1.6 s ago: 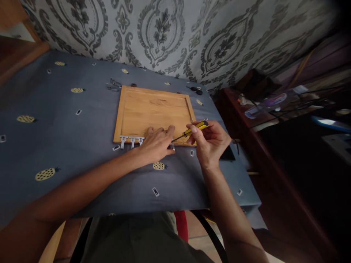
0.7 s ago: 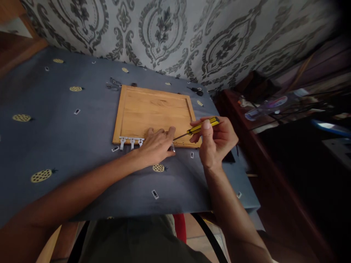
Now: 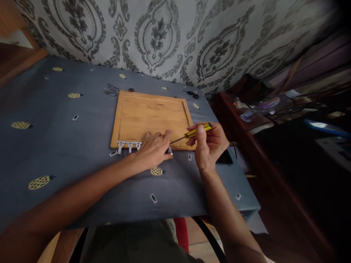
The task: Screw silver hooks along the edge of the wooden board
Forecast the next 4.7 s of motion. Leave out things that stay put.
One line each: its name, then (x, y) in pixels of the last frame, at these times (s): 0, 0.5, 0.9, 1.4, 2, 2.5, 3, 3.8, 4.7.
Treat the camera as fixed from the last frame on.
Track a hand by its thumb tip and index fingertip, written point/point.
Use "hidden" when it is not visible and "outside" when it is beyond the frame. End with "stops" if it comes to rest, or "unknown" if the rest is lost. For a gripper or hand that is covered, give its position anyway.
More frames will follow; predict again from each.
right hand: (198, 125)/(197, 128) (193, 125)/(194, 128) (189, 128)/(190, 128) (194, 125)/(189, 120) (193, 123)/(189, 123) (186, 129)/(181, 128) (189, 127)/(188, 127) (184, 122)/(180, 125) (182, 108)/(176, 105)

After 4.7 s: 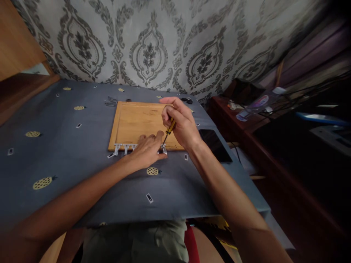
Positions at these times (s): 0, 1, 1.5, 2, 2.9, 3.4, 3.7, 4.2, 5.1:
right hand: (163, 106)/(160, 105) (171, 105)/(166, 121) (191, 93)/(171, 113) (185, 104)/(172, 118) (175, 127)/(167, 120) (174, 123)/(179, 125) (171, 126)/(169, 123) (169, 125)/(173, 125) (169, 128)/(166, 128)

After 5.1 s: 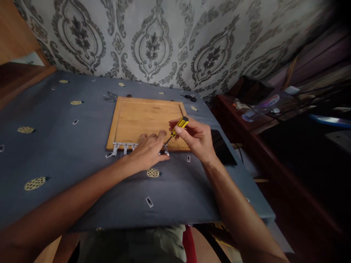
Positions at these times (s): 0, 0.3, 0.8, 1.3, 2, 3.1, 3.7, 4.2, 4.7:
left hand: (167, 155)/(166, 137) (167, 154)/(166, 138) (167, 155)/(166, 137) (167, 155)/(166, 138) (167, 155)/(166, 139) (167, 155)/(166, 139) (167, 155)/(166, 140) (171, 128)/(171, 112) (181, 119)/(186, 117)

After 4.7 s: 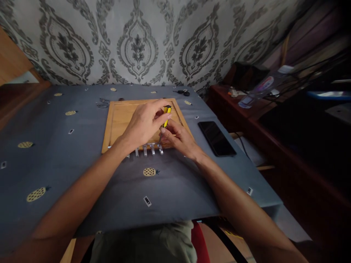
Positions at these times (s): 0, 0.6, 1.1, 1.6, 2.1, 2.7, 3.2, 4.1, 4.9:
left hand: (167, 115)/(172, 113) (167, 115)/(170, 112) (168, 115)/(170, 113) (167, 115)/(170, 113) (170, 120)/(176, 112) (183, 99)/(181, 116) (183, 102)/(175, 111) (176, 95)/(175, 105) (186, 94)/(183, 110)
right hand: (159, 130)/(158, 132) (166, 145)/(162, 138) (160, 160)/(158, 144) (160, 156)/(158, 144) stops

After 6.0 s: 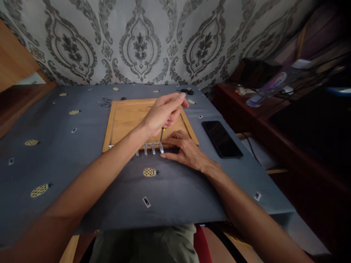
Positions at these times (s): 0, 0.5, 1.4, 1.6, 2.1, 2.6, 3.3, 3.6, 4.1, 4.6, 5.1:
left hand: (190, 87)/(186, 108) (188, 101)/(178, 117) (189, 98)/(179, 121) (178, 97)/(174, 115) (181, 95)/(178, 109) (176, 101)/(171, 113) (192, 97)/(184, 114) (181, 98)/(178, 111) (193, 98)/(187, 113) (187, 86)/(181, 112) (184, 92)/(180, 109)

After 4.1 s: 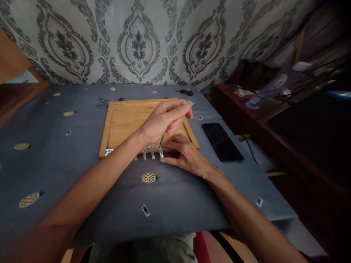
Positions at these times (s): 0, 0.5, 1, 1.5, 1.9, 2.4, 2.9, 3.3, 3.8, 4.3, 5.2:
yellow and black screwdriver: (165, 128) (165, 127) (165, 126) (167, 128) (167, 129) (166, 129) (165, 131) (165, 132) (167, 131) (164, 127) (160, 110)
left hand: (195, 101)/(188, 118) (188, 89)/(182, 116) (185, 95)/(181, 113) (195, 105)/(189, 118) (190, 99)/(182, 119) (193, 95)/(183, 121) (197, 100)/(185, 126) (196, 103)/(185, 128) (200, 105)/(185, 126) (186, 92)/(177, 112) (180, 56)/(173, 93)

